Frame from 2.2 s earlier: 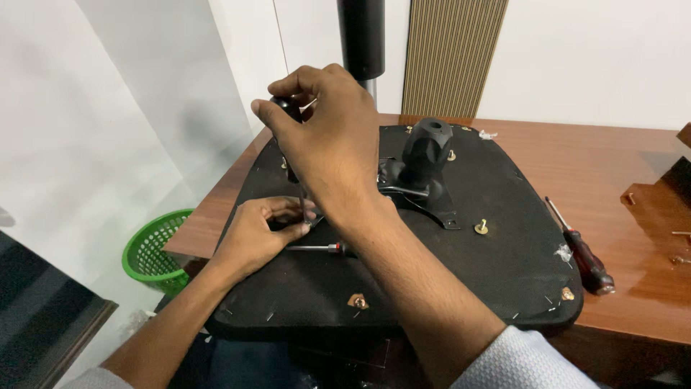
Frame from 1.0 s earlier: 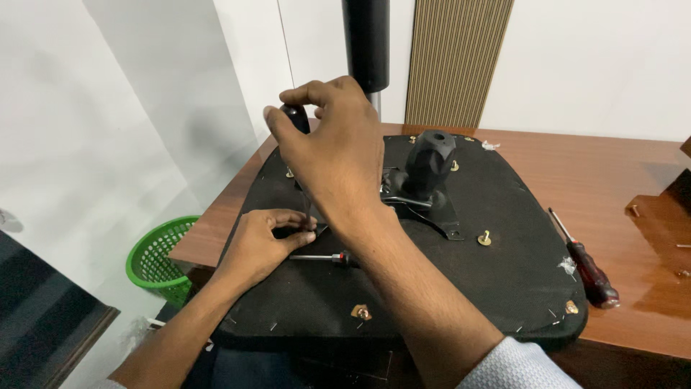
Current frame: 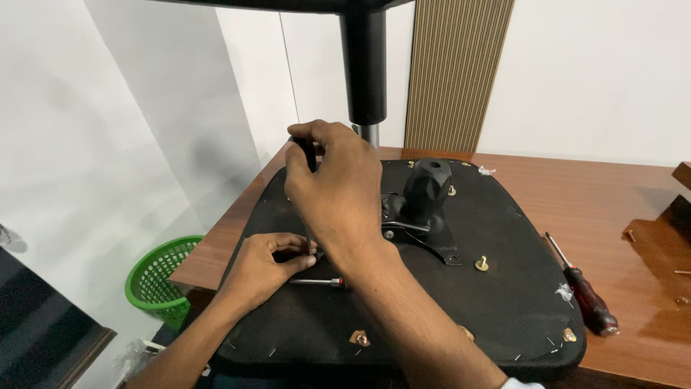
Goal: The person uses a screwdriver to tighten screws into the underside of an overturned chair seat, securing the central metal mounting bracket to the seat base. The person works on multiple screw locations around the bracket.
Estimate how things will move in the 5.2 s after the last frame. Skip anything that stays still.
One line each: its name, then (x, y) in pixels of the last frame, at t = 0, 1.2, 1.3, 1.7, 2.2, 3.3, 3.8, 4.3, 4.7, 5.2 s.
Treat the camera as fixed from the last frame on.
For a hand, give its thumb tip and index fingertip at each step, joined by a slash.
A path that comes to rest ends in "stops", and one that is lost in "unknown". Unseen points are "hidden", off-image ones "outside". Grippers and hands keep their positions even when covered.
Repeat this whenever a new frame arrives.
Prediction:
black-handled screwdriver: (309, 178) (299, 183) (303, 184) (302, 184) (302, 183) (302, 185) (301, 189) (306, 183) (295, 185) (294, 189)
left hand: (314, 260)/(314, 250) (314, 260)/(313, 250) (315, 260)/(314, 248) (315, 262)/(314, 249) (311, 262)/(312, 254) (297, 261)/(310, 247) (298, 262)/(310, 247) (298, 260)/(311, 247) (308, 261)/(313, 247) (311, 260)/(313, 250)
right hand: (291, 148)/(295, 131) (294, 148)/(294, 138) (294, 149)/(295, 138) (286, 150)/(292, 138) (293, 145)/(301, 133) (289, 147)/(296, 141) (283, 146)/(299, 139) (287, 146)/(300, 134) (283, 151)/(289, 136) (272, 157)/(282, 143)

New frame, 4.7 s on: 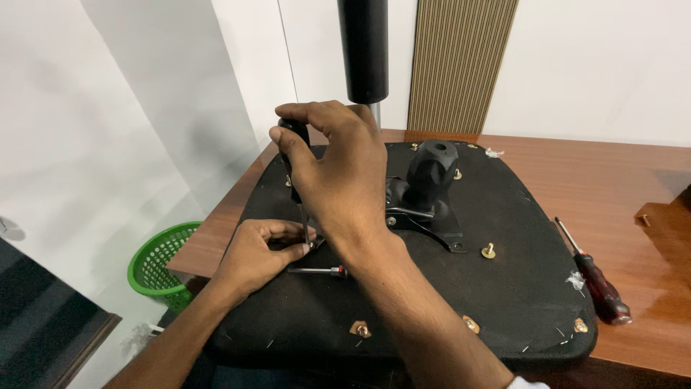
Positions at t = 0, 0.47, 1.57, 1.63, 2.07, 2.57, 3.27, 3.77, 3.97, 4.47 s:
right hand: (277, 134)/(283, 118) (265, 142)/(276, 126) (271, 132)/(285, 121) (277, 130)/(283, 113) (267, 138)/(278, 124) (269, 136)/(280, 123) (284, 125)/(284, 108) (275, 136)/(280, 120) (279, 134)/(274, 114) (270, 137)/(270, 117)

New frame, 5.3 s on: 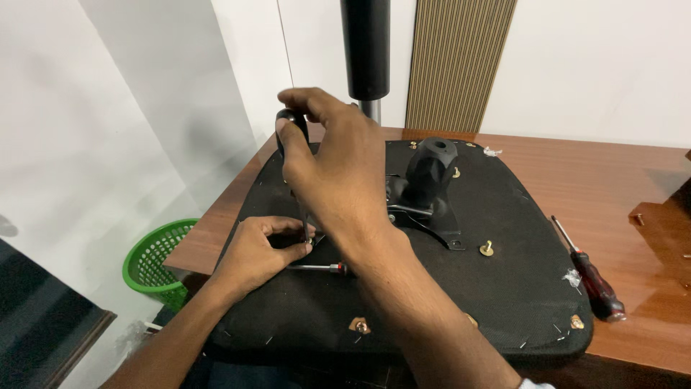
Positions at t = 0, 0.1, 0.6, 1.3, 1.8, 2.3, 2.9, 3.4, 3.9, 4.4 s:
black-handled screwdriver: (289, 158) (292, 162) (290, 165) (287, 169) (286, 170) (289, 168) (291, 172) (290, 167) stops
right hand: (278, 125)/(279, 108) (278, 129)/(278, 111) (266, 130)/(274, 116) (259, 139)/(274, 122) (257, 138)/(275, 123) (253, 135)/(273, 118) (265, 133)/(282, 120) (263, 135)/(276, 117) (256, 138)/(270, 117) (257, 130)/(268, 112)

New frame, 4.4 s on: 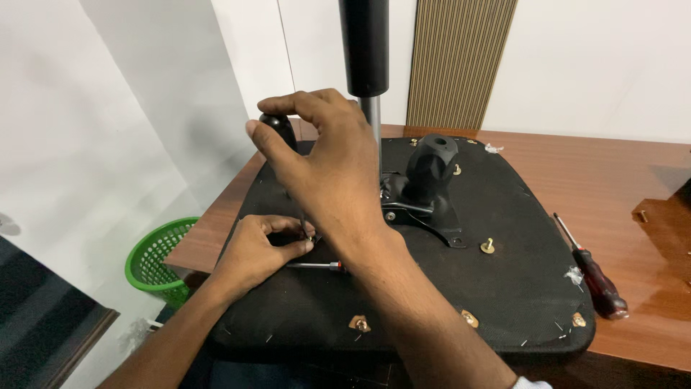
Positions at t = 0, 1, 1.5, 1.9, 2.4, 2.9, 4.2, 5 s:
right hand: (254, 128)/(266, 110) (252, 126)/(263, 111) (268, 126)/(272, 108) (274, 122)/(264, 108) (278, 127)/(274, 112) (271, 128)/(273, 111) (266, 119)/(267, 106) (253, 133)/(270, 118)

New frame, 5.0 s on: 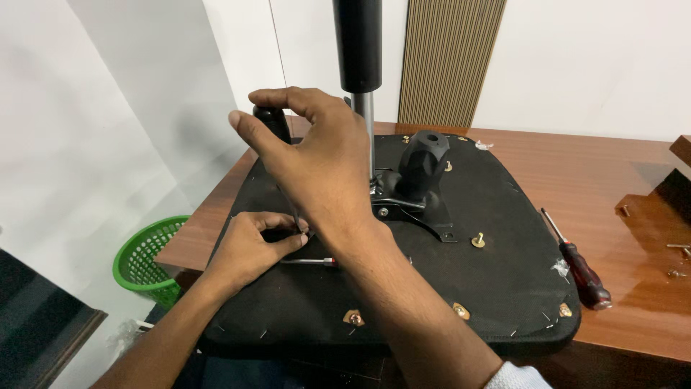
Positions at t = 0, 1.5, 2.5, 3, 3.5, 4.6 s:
black-handled screwdriver: (281, 157) (285, 156) (282, 156) (282, 153) (323, 124) (348, 145)
right hand: (246, 127)/(262, 112) (263, 112)/(266, 98) (254, 121)/(269, 101) (251, 125)/(264, 98) (300, 98)/(311, 75) (330, 128)/(339, 105)

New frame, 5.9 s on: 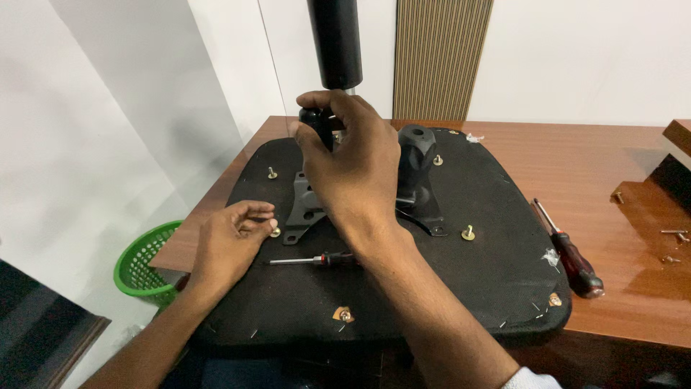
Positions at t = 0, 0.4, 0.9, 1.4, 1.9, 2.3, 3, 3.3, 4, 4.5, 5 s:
black-handled screwdriver: (321, 140) (330, 144) (339, 152) (356, 146) (359, 152) (338, 213) (334, 226) (336, 231) (324, 244) (336, 241) (326, 255)
red-handled screwdriver: (325, 259) (325, 259) (325, 259) (364, 254) (364, 238) (351, 236) hidden hidden hidden hidden hidden
left hand: (272, 225)/(267, 210) (262, 215)/(262, 208) (307, 274)/(313, 256) (344, 262)/(351, 250) (346, 242)/(353, 234) (327, 276)/(346, 257) (345, 319)/(349, 303) stops
right hand: (301, 128)/(308, 107) (311, 125)/(319, 103) (316, 143)/(330, 90) (337, 156)/(312, 99) (339, 137)/(359, 63) (315, 192)/(329, 129) (310, 217)/(319, 152) (309, 218)/(318, 154) (289, 216)/(296, 172) (312, 203)/(312, 166) (292, 220)/(287, 190)

